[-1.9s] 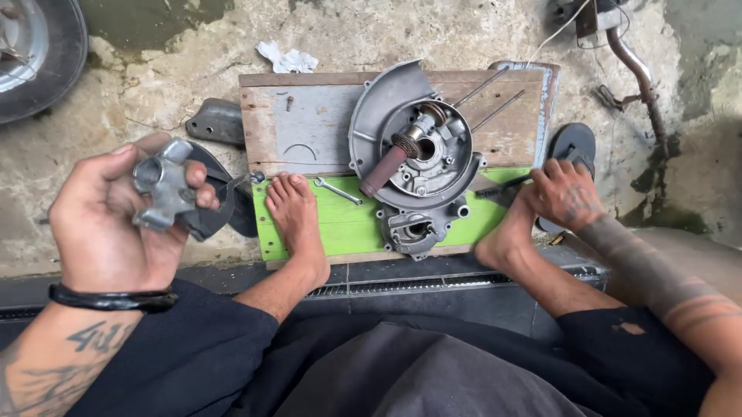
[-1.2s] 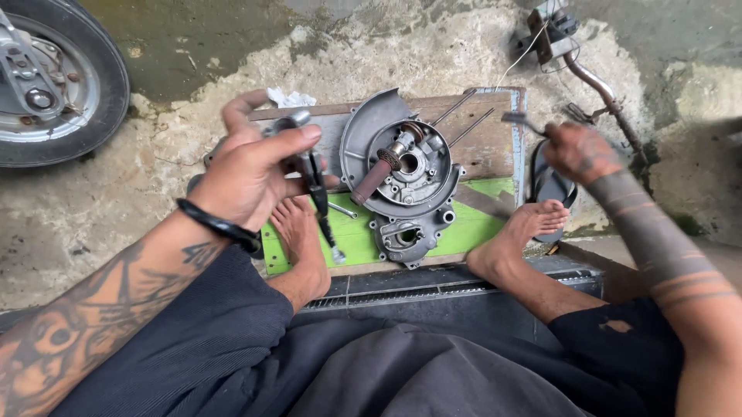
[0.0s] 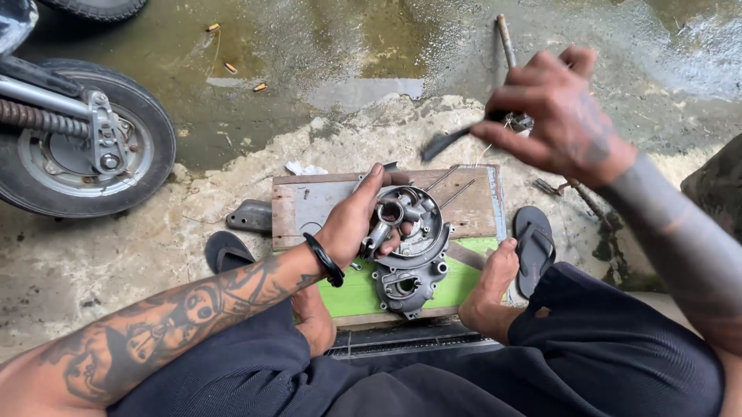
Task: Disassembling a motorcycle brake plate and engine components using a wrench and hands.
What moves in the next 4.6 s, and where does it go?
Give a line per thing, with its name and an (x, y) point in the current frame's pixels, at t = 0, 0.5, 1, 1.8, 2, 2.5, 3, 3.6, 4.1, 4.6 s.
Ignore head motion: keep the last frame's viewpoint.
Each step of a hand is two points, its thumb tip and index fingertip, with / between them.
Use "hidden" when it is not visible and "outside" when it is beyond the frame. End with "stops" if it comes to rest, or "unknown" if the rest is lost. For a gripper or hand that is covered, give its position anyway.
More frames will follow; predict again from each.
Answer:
brake lever with silver clamp bracket: (388, 220) (367, 231) (367, 244) (329, 255) (336, 262) (343, 248) (345, 241) (338, 247) stops
black wire brush: (461, 134) (408, 223) (423, 189) (387, 190) (373, 216) (395, 188) (387, 190) (373, 215) (396, 183) (386, 223)
left hand: (377, 168)/(411, 183) (353, 179)/(383, 186) (354, 197)/(380, 206) (308, 206)/(346, 214) (319, 213)/(354, 219) (326, 200)/(365, 206) (328, 194)/(364, 201) (327, 195)/(366, 204) (333, 198)/(367, 203) (330, 200)/(361, 203)
right hand: (476, 136)/(497, 130) (409, 235)/(424, 211) (428, 193)/(447, 181) (392, 188)/(416, 176) (385, 214)/(401, 199) (406, 188)/(426, 178) (398, 183)/(420, 173) (387, 212)/(406, 200) (405, 181)/(419, 173) (397, 222)/(406, 207)

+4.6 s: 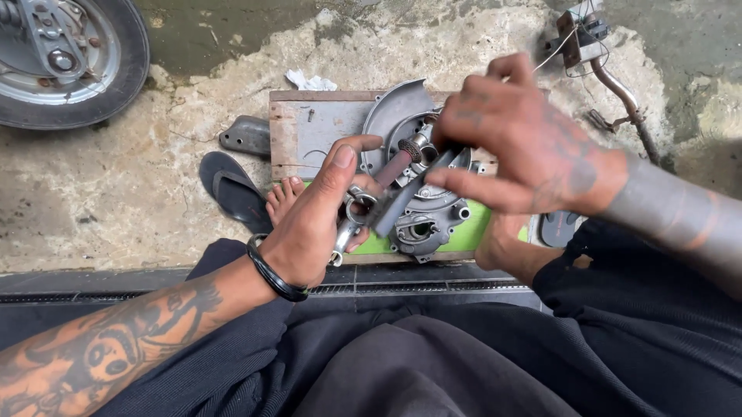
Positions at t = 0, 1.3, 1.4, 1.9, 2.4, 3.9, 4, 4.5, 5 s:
brake lever with silver clamp bracket: (357, 214) (373, 223) (377, 225) (372, 217) (370, 216) (372, 224) (376, 224) (386, 228) (379, 216)
black wire brush: (417, 183) (443, 158) (461, 140) (422, 206) (450, 151) (421, 170) (419, 170) (425, 173) (417, 157)
left hand: (343, 152)/(385, 150) (368, 165)/(408, 165) (374, 168)/(413, 177) (360, 157)/(399, 153) (356, 153)/(396, 157) (360, 189)/(388, 132) (363, 201)/(387, 127) (378, 230)/(395, 130) (369, 207)/(386, 119)
right hand: (435, 187)/(446, 161) (460, 169)/(474, 145) (475, 145)/(493, 118) (432, 218)/(443, 186) (463, 157)/(484, 129) (436, 174)/(450, 148) (430, 168)/(449, 150) (440, 170)/(456, 154) (435, 161)/(458, 142)

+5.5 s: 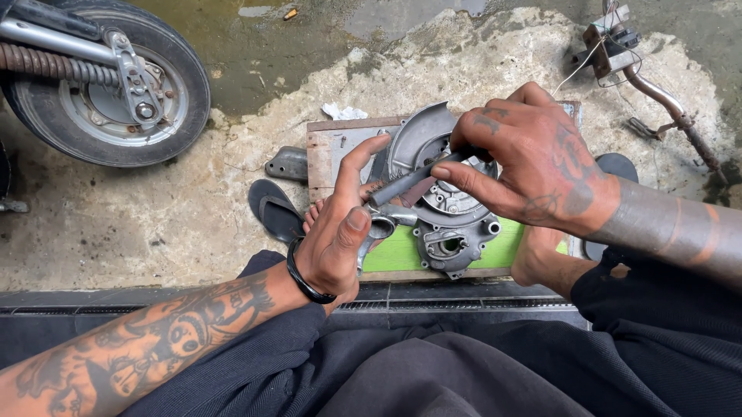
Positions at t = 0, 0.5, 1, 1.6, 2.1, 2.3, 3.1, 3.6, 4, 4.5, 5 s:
brake lever with silver clamp bracket: (380, 224) (382, 223) (383, 227) (378, 227) (363, 228) (364, 228) (362, 224) (362, 223) (361, 222) (376, 241) (359, 211)
black wire brush: (421, 176) (423, 174) (424, 178) (424, 185) (444, 181) (444, 186) (444, 189) (441, 195) (438, 189) (442, 208) (432, 208)
left hand: (360, 212)/(385, 136) (361, 211)/(385, 137) (364, 216)/(390, 138) (359, 211)/(380, 134) (367, 192)/(390, 145) (370, 194)/(396, 147) (368, 191)/(392, 145) (369, 186)/(397, 148) (371, 191)/(405, 156) (397, 210)/(437, 173) (365, 174)/(407, 145)
right hand: (438, 178)/(455, 155) (440, 179)/(461, 154) (442, 183)/(460, 162) (439, 188)/(459, 170) (466, 181)/(481, 158) (467, 186)/(477, 161) (463, 183)/(475, 163) (459, 189)/(475, 180) (450, 185)/(475, 184) (452, 192)/(486, 178) (442, 189)/(452, 222)

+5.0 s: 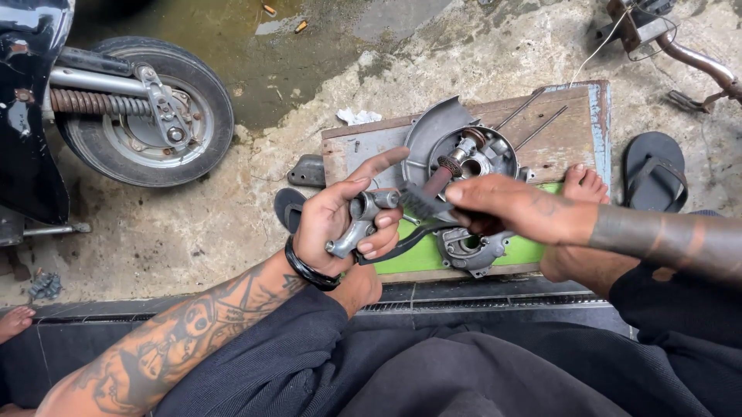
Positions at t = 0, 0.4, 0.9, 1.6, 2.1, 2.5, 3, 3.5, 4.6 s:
brake lever with silver clamp bracket: (363, 220) (361, 231) (372, 230) (385, 241) (387, 241) (381, 244) (380, 245) (370, 237) (373, 239)
black wire brush: (441, 211) (476, 172) (460, 148) (464, 153) (448, 218) (449, 172) (466, 165) (456, 174) (443, 177)
left hand: (365, 183)/(407, 150) (368, 202)/(422, 171) (380, 199)/(419, 176) (396, 209)/(440, 182) (401, 216)/(442, 197) (392, 216)/(433, 194) (393, 218)/(437, 197) (382, 210)/(429, 184) (384, 212)/(424, 191)
right hand: (449, 190)/(462, 223) (484, 160)/(505, 182) (470, 158)/(502, 142) (477, 161)/(503, 150) (470, 214)/(490, 196) (461, 180)/(485, 159) (483, 163)/(502, 155) (473, 178)/(489, 164) (431, 210)/(430, 211)

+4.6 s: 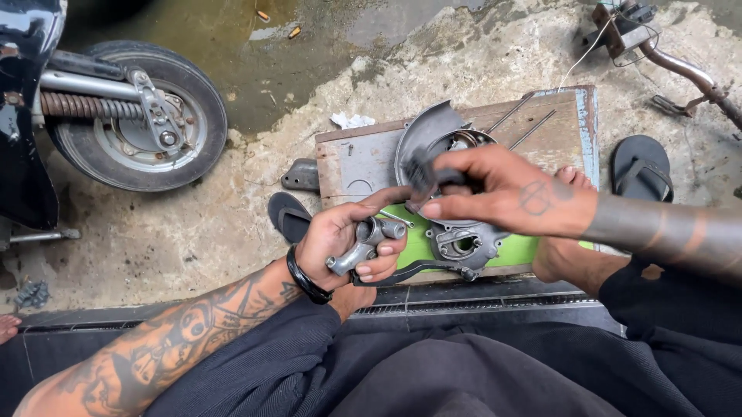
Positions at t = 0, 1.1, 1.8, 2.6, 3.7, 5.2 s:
brake lever with silver clamp bracket: (366, 240) (373, 246) (368, 240) (366, 231) (369, 234) (348, 258)
black wire brush: (435, 177) (429, 199) (431, 209) (430, 172) (406, 199) (485, 112)
left hand: (377, 213)/(416, 193) (378, 217)/(422, 195) (375, 213)/(420, 191) (368, 201)/(407, 179) (370, 200)/(406, 178) (360, 238)/(413, 238)
right hand: (423, 210)/(423, 211) (418, 216)/(427, 229) (425, 227)/(423, 225) (428, 195)/(433, 201) (410, 216)/(406, 212) (484, 129)/(486, 134)

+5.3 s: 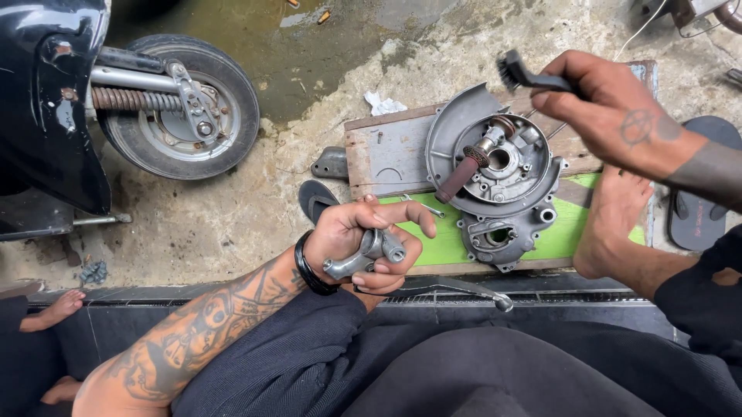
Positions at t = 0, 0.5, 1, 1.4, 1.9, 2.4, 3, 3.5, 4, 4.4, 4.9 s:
brake lever with silver clamp bracket: (371, 249) (379, 312) (369, 236) (376, 214) (329, 169) (393, 146) (399, 160) (392, 159) stops
black wire brush: (539, 80) (714, 1) (701, 20) (711, 49) outside (736, 104) (723, 98) (724, 116) (738, 127) (716, 131) (711, 136)
maroon throttle grip with metal end: (473, 161) (473, 161) (473, 161) (473, 161) (473, 161) (473, 161) (473, 161) (481, 149) (421, 134) (405, 154) (415, 158)
left hand: (384, 231)/(428, 237) (412, 283)/(456, 304) (384, 212)/(417, 215) (385, 208)/(400, 187) (338, 213)/(356, 201) (380, 168)/(383, 150) (400, 192)/(403, 170) (473, 185)/(459, 166) (421, 161)/(407, 150) (413, 178)/(398, 171) (428, 191)/(407, 178)
right hand: (537, 97)/(542, 102) (693, 35)/(701, 34) (613, 168)/(606, 172) (623, 160)/(636, 156) (621, 153)/(636, 157) (623, 147)/(642, 155) (616, 142)/(637, 153) (624, 143)/(643, 151) (626, 150)/(646, 160) (611, 159)/(637, 163) (600, 163)/(631, 163)

